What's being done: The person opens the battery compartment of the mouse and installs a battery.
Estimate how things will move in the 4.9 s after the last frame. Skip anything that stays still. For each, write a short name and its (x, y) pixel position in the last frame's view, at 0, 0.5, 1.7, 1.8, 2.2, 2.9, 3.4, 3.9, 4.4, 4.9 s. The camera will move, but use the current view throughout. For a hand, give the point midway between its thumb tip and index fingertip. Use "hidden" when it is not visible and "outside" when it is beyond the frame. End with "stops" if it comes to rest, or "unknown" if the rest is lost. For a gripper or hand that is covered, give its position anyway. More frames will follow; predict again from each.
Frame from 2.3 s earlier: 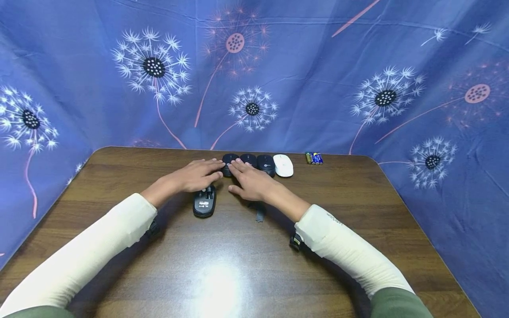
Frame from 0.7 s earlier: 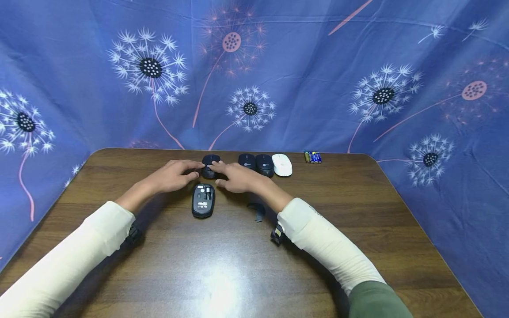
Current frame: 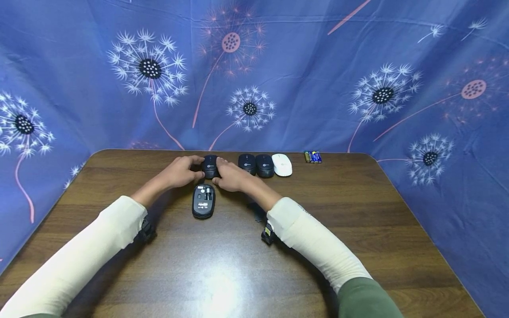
black wireless mouse: (211, 167) (211, 166) (214, 166) (215, 166) (220, 166) (227, 174) (228, 179) (228, 185) (229, 187) (230, 189)
curved black battery cover: hidden hidden hidden hidden hidden (227, 162) (229, 167) (230, 171) stops
left hand: (207, 166) (206, 168) (211, 162) (212, 162) (217, 162) (225, 164) (232, 172) (231, 176) (231, 178) (231, 180)
right hand: (218, 168) (219, 167) (223, 161) (224, 162) (228, 162) (236, 168) (237, 173) (237, 174) stops

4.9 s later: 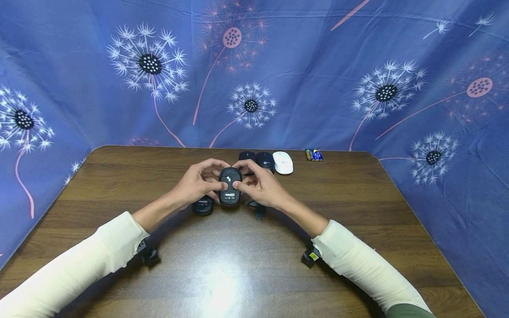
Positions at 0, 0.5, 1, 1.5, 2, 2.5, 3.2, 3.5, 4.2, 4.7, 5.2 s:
curved black battery cover: (232, 172) (235, 164) (245, 162) (261, 166) (275, 175) (280, 179) (283, 195) stops
right hand: (238, 176) (239, 168) (250, 165) (266, 170) (280, 177) (287, 182) (289, 197) (289, 198) (293, 192) (308, 181) (318, 175)

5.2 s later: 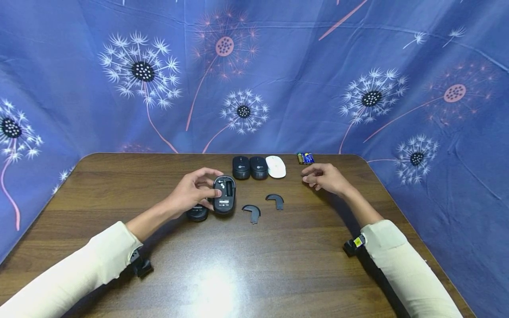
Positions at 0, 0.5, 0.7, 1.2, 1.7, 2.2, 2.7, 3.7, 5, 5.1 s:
blue AA battery: (311, 159) (311, 159) (311, 159) (313, 159) (313, 159) (313, 159) (320, 159) (318, 163) (286, 172) (282, 173)
right hand: (309, 177) (315, 171) (317, 168) (319, 162) (318, 158) (318, 159) (328, 157) (326, 160) (293, 169) (290, 169)

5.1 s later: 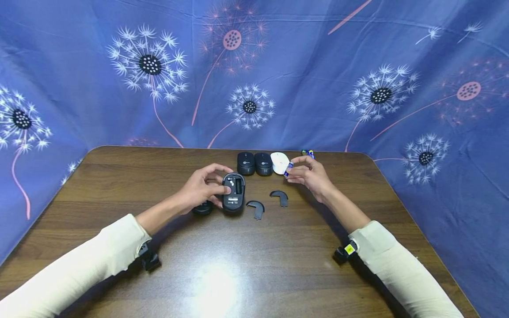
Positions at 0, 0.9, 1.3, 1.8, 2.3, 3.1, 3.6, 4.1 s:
blue AA battery: (288, 170) (267, 174) (256, 174) (247, 172) (242, 176) (243, 187) (245, 191) (245, 192)
right hand: (296, 166) (273, 172) (261, 171) (251, 171) (245, 177) (248, 176) (245, 182) (247, 183)

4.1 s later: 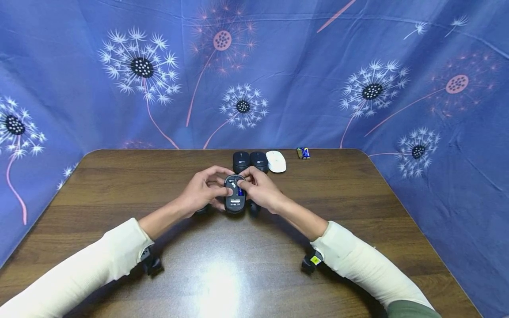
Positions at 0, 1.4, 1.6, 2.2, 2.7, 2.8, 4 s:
black wireless mouse: (235, 193) (228, 196) stops
left hand: (236, 184) (230, 188) (229, 189) (228, 190) (230, 179) (230, 177) (240, 168)

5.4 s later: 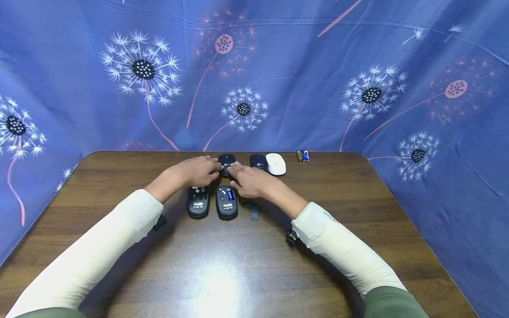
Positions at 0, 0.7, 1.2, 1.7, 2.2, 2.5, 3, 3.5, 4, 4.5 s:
black wireless mouse: (227, 164) (227, 164) (226, 165) (226, 165) (226, 165) (228, 163) (232, 161) (235, 164) (236, 167) (235, 172)
left hand: (225, 171) (226, 169) (225, 165) (224, 169) (224, 164) (227, 159) (231, 158) (235, 165) stops
right hand: (232, 176) (232, 171) (237, 165) (236, 167) (236, 165) (236, 165) (241, 160) (244, 165) (245, 167) (243, 163)

